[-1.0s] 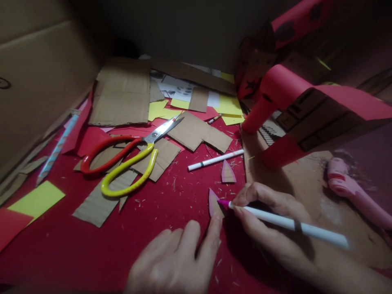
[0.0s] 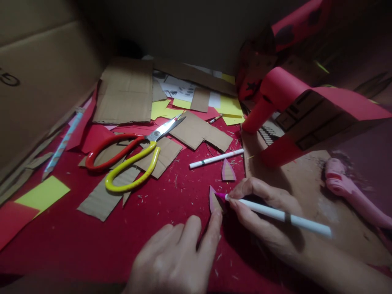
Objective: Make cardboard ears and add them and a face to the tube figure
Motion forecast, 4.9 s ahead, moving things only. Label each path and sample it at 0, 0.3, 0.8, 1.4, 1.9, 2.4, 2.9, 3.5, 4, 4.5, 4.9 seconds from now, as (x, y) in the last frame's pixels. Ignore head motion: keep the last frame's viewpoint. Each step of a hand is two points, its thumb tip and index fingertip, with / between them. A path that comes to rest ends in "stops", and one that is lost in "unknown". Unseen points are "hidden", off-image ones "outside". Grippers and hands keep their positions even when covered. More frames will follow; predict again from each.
white marker with pink tip: (276, 214) (273, 213) (286, 209) (299, 199) (300, 198) (300, 200) (309, 199) (293, 194) (320, 191) (322, 196) (370, 228)
small white marker cap: hidden hidden hidden hidden hidden hidden hidden hidden (170, 213) (215, 232) (224, 199)
left hand: (202, 237)/(216, 209) (201, 237)/(216, 209) (200, 239)/(219, 209) (206, 233)/(206, 207) (187, 229)/(194, 203) (193, 226)/(201, 207) (173, 230)/(178, 199) (159, 226)/(167, 211) (178, 212)/(183, 172) (220, 241)/(219, 237) (223, 203)/(216, 206)
right hand: (232, 199)/(234, 208) (230, 201)/(232, 207) (240, 198)/(245, 206) (250, 192)/(261, 201) (255, 195)/(265, 203) (255, 199)/(264, 205) (263, 195)/(270, 201) (258, 191)/(264, 194) (285, 184)/(288, 190) (290, 191)/(294, 195) (338, 233)/(336, 228)

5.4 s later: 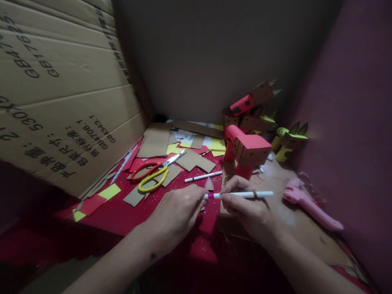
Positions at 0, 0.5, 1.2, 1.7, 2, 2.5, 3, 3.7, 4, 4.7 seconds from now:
white marker with pink tip: (241, 195) (241, 192) (287, 161) (267, 169) stops
red tube figure with cardboard box head: (245, 149) (245, 149) (245, 149) (245, 149) (245, 149) (245, 149) (245, 149) (247, 151) (246, 153) (243, 164)
pink hot glue gun: (307, 203) (307, 203) (307, 203) (307, 203) (307, 203) (307, 203) (307, 203) (307, 203) (307, 203) (296, 189)
left hand: (203, 198)/(203, 207) (205, 205)/(205, 218) (188, 203)/(185, 181) (198, 217)/(197, 187) (196, 210)/(199, 188) (199, 203)/(199, 188) (199, 201)/(202, 189) (252, 162)/(239, 131) (248, 161)/(241, 139) (240, 181)/(239, 147)
right hand: (223, 196)/(227, 197) (225, 194)/(231, 197) (274, 154)/(277, 163) (274, 163)/(275, 176) (237, 189)/(236, 199) (201, 187)/(205, 177) (276, 161)/(275, 174) (288, 176)/(284, 164) (287, 181)/(284, 167) (300, 191)/(298, 176)

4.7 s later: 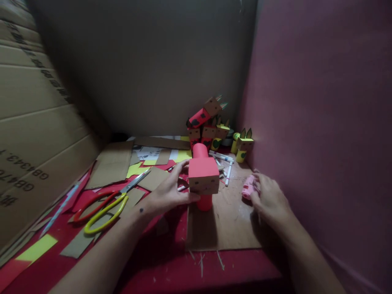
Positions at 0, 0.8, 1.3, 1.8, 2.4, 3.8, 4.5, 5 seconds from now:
pink hot glue gun: (251, 188) (251, 190) (257, 188) (265, 176) (274, 164) (245, 166) (223, 166) (215, 165)
left hand: (198, 196)/(196, 161) (173, 172)/(169, 165) (184, 185)/(184, 185) (190, 207)/(202, 193) (189, 207)/(198, 202) (206, 190)/(193, 153) (203, 188)/(195, 159) (203, 188)/(195, 159)
right hand: (254, 189)/(252, 176) (260, 200)/(257, 179) (260, 196)/(256, 181) (258, 187)/(259, 182) (269, 177)/(264, 171) (251, 179)/(250, 192) (230, 178)/(232, 194) (222, 175)/(231, 195)

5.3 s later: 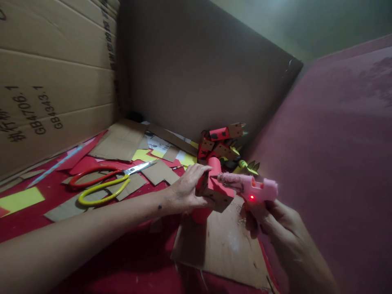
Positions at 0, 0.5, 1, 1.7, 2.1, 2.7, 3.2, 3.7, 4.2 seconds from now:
pink hot glue gun: (251, 189) (252, 190) (251, 190) (250, 190) (253, 191) (252, 190) (267, 195) (252, 190) (269, 198)
right hand: (249, 198)/(245, 218) (250, 200)/(248, 221) (248, 199)/(247, 220) (248, 199)/(249, 220) (249, 204)/(253, 222) (248, 201)/(250, 220) (261, 209)/(260, 225) (250, 201)/(249, 218) (263, 213)/(263, 228)

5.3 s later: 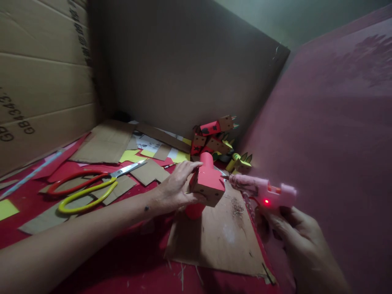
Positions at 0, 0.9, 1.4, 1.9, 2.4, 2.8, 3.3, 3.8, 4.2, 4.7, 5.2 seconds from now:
right hand: (261, 208)/(260, 224) (259, 208)/(261, 225) (259, 206)/(259, 222) (257, 206)/(258, 220) (259, 207)/(259, 223) (258, 205)/(260, 224) (259, 206)/(262, 224) (258, 209)/(264, 226) (257, 208)/(262, 225) (262, 211)/(266, 230) (257, 208)/(263, 226)

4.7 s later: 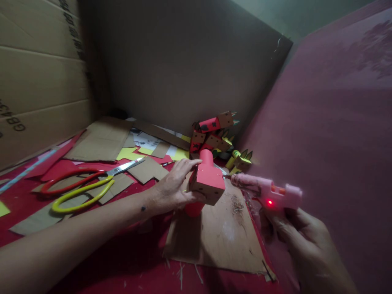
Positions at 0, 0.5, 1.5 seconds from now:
pink hot glue gun: (270, 194) (266, 192) (260, 191)
right hand: (263, 210)/(268, 229) (258, 206)/(264, 224) (255, 208)/(258, 219)

